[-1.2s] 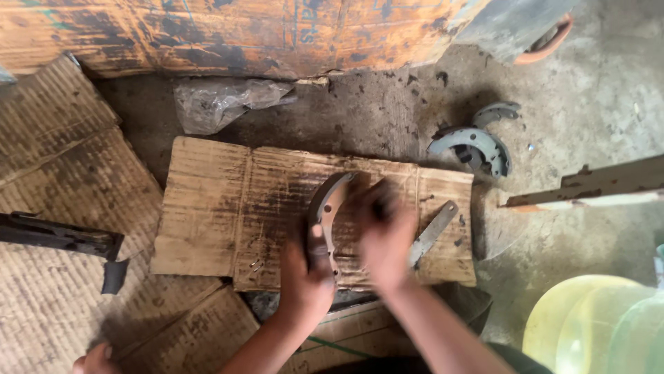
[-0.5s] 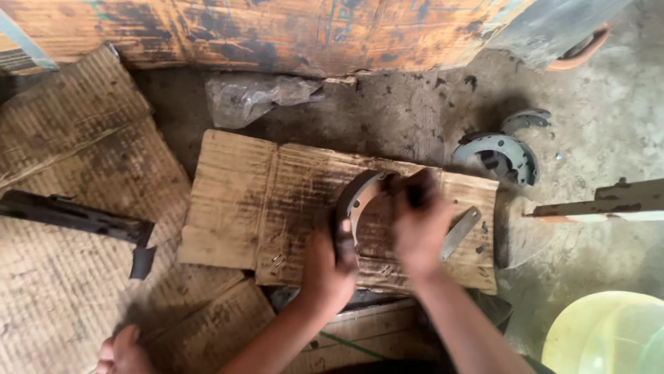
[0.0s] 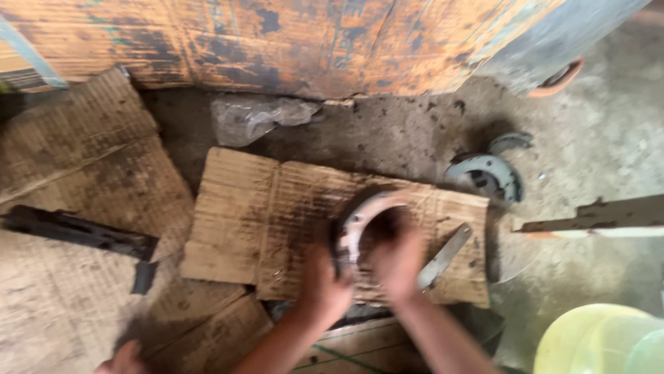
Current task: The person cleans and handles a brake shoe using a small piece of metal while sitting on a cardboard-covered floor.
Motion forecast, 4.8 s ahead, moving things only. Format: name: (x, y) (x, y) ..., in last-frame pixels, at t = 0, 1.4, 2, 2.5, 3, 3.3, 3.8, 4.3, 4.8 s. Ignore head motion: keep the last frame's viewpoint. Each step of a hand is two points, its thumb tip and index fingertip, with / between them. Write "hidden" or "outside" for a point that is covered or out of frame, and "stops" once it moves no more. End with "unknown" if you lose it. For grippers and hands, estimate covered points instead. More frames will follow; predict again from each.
rusty curved brake shoe: (351, 223) (341, 210) (353, 207) (401, 289) (365, 300) (346, 207) (339, 192) (355, 203) (360, 205)
small dark metal piece: (386, 225) (452, 207) (449, 205) (440, 202) (436, 202) (434, 208) (385, 201) (397, 200) (389, 210)
left hand: (348, 251)/(352, 234) (346, 220)/(338, 196) (323, 215)/(343, 199) (336, 261)/(353, 224) (327, 244)/(343, 208) (312, 218)/(341, 209) (348, 219)/(340, 203) (387, 251)/(368, 218) (376, 260)/(365, 209)
right hand: (388, 216)/(384, 210) (463, 181)/(465, 179) (460, 181)/(461, 179) (451, 180)/(449, 181) (443, 181)/(443, 180) (444, 183)/(449, 176) (389, 206)/(400, 187) (404, 199)/(414, 189) (379, 206)/(384, 198)

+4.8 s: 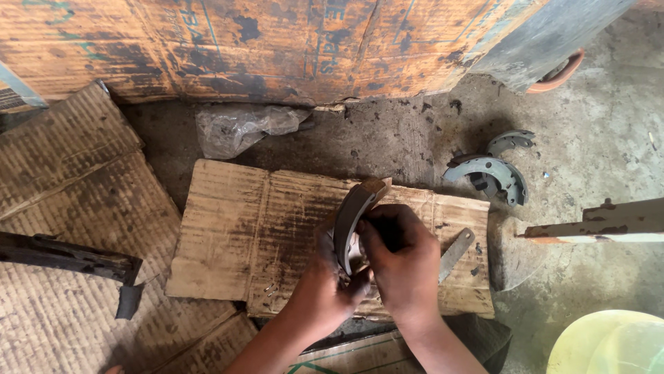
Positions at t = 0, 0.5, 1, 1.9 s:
small dark metal piece: (376, 226) (384, 231) (374, 230) (390, 211)
left hand: (366, 277)/(353, 225) (368, 280)/(365, 234) (373, 294)/(347, 199) (348, 279)/(341, 206)
right hand: (366, 223)/(371, 214) (369, 231)/(366, 222) (365, 229)/(367, 215) (389, 221)/(368, 216)

